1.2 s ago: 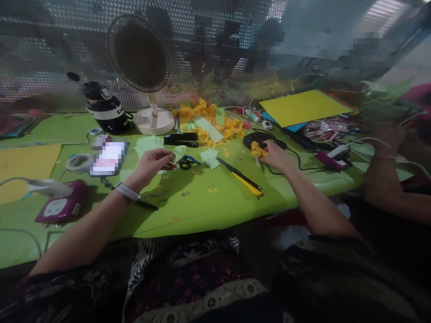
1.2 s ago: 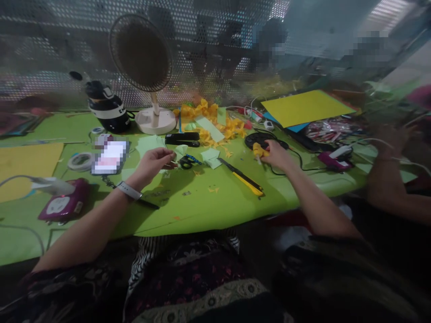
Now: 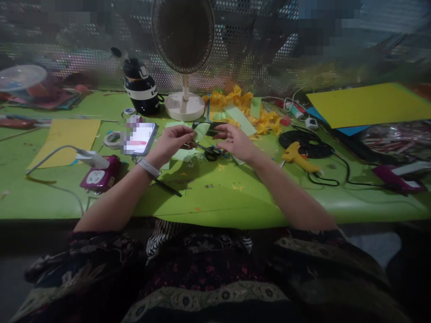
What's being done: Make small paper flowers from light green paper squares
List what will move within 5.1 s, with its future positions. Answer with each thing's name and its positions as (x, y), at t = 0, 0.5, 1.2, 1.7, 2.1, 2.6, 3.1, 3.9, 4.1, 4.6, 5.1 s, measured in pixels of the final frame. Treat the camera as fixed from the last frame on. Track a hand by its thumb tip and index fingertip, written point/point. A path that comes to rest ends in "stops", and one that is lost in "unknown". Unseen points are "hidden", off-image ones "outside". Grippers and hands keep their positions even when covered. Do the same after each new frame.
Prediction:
light green paper flower on a stem: (203, 134) (209, 146) (216, 141) (215, 142) (215, 142) (211, 145) (208, 151) stops
left hand: (198, 135)/(195, 136) (202, 150)/(202, 149) (201, 163)/(205, 157) (202, 162)/(204, 161) (203, 162)/(203, 162) (208, 151)/(209, 151) (205, 153)/(207, 154) stops
right hand: (214, 145)/(211, 131) (213, 150)/(212, 144) (220, 142)/(222, 147) (219, 143)/(221, 148) (220, 144)/(221, 148) (218, 148)/(217, 150) (213, 153)/(213, 156) (211, 155)/(212, 158) stops

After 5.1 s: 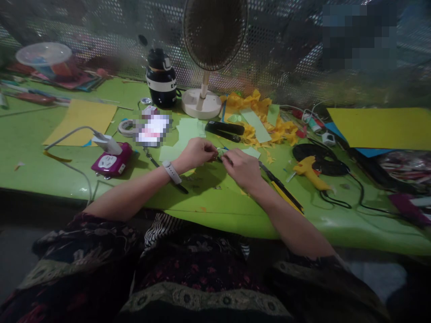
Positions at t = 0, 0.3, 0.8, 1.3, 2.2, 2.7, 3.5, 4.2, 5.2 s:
light green paper flower on a stem: (220, 153) (220, 153) (221, 150) (221, 142) (218, 138) (218, 141) (229, 145) (251, 122) (235, 114)
light green paper square: hidden hidden hidden hidden hidden hidden hidden (202, 133) (190, 132)
left hand: (216, 156)/(218, 157) (216, 155)/(218, 157) (221, 145)/(217, 146) (218, 147)/(215, 139) (216, 140)/(214, 136) (218, 144)/(213, 147) (211, 135)/(210, 136) (198, 118)/(198, 119) (183, 109)/(185, 108)
right hand: (223, 157)/(222, 160) (223, 157)/(223, 160) (227, 154)/(223, 155) (228, 147)/(225, 147) (229, 149)/(222, 140) (228, 147)/(227, 147) (232, 150)/(232, 155) (238, 144)/(239, 147) (187, 135)/(191, 127)

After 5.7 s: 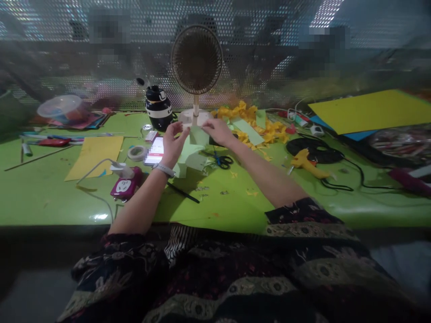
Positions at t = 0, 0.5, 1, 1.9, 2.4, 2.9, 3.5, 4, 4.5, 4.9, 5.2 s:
light green paper square: (199, 135) (218, 150) (227, 151) (227, 154) (227, 154) (228, 155) (230, 155) (230, 154) (224, 154) (232, 145) (227, 146)
left hand: (187, 129)/(182, 125) (213, 148)/(209, 150) (220, 150)/(220, 152) (227, 160)/(226, 157) (227, 161)/(226, 158) (227, 161)/(225, 157) (225, 160)/(220, 153) (224, 160)/(220, 151) (223, 161)/(218, 148) (214, 149)/(209, 140) (216, 146)/(212, 150)
right hand: (202, 129)/(201, 130) (228, 155)/(217, 143) (228, 153)/(226, 158) (228, 155)/(231, 157) (228, 155)/(231, 158) (235, 147)/(238, 153) (233, 149)/(239, 159) (223, 162)/(227, 164) (225, 160)/(232, 164) (231, 153)/(237, 158) (224, 157)/(228, 162)

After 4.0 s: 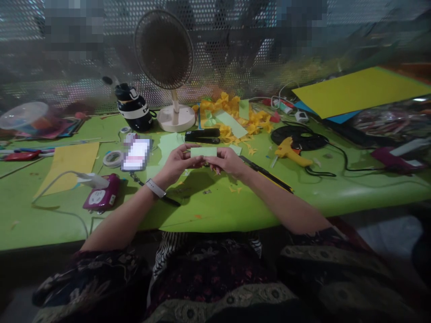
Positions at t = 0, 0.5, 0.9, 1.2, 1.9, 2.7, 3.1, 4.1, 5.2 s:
light green paper square: (203, 153) (198, 152) (204, 143) (200, 144) (199, 153) (203, 156) (204, 156) (208, 162) (202, 157)
left hand: (203, 158)/(199, 148) (202, 159)/(198, 145) (192, 148)/(188, 138) (193, 144)/(191, 148) (199, 153)/(192, 156) (203, 160)/(204, 159) (205, 159)/(206, 162) (208, 164)/(206, 169) (206, 162)/(201, 168)
right hand: (202, 160)/(207, 162) (204, 158)/(211, 162) (208, 150)/(216, 155) (202, 154)/(207, 159) (207, 162)/(200, 163) (203, 154)/(210, 157) (203, 154)/(209, 158) (207, 149)/(216, 163) (201, 159)/(210, 167)

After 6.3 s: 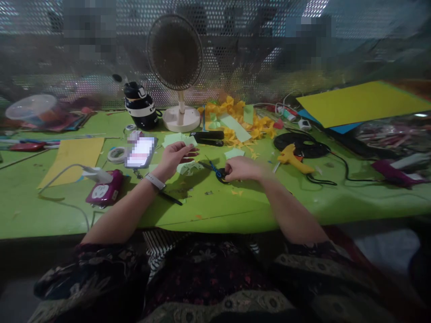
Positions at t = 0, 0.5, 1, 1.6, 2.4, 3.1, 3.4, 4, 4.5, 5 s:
black-handled scissors: (217, 171) (226, 184) (216, 154) (213, 158) stops
right hand: (227, 180)/(231, 177) (234, 189)/(227, 185) (211, 163)/(217, 158) (205, 166)/(212, 165) (204, 165)/(215, 165) (205, 164)/(215, 166) stops

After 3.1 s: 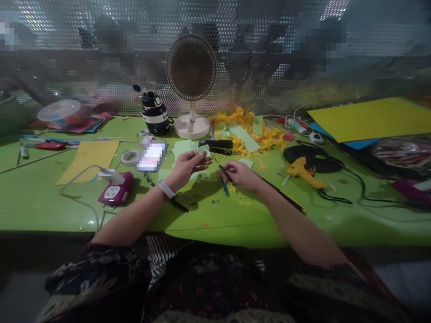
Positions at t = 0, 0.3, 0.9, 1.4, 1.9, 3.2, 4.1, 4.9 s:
light green paper square: (205, 151) (206, 153) (205, 154) (206, 155) (206, 155) (205, 155) (204, 154) (210, 167)
left hand: (207, 153)/(203, 158) (208, 154)/(204, 159) (206, 152)/(203, 157) (208, 153)/(203, 159) (206, 153)/(203, 157) (203, 152)/(201, 157) (200, 147)/(199, 155) (211, 162)/(208, 153)
right hand: (213, 173)/(222, 175) (213, 172)/(223, 174) (212, 172)/(223, 176) (214, 170)/(222, 176) (213, 170)/(223, 177) (212, 172)/(223, 177) (217, 169)/(227, 170) (221, 167)/(225, 167)

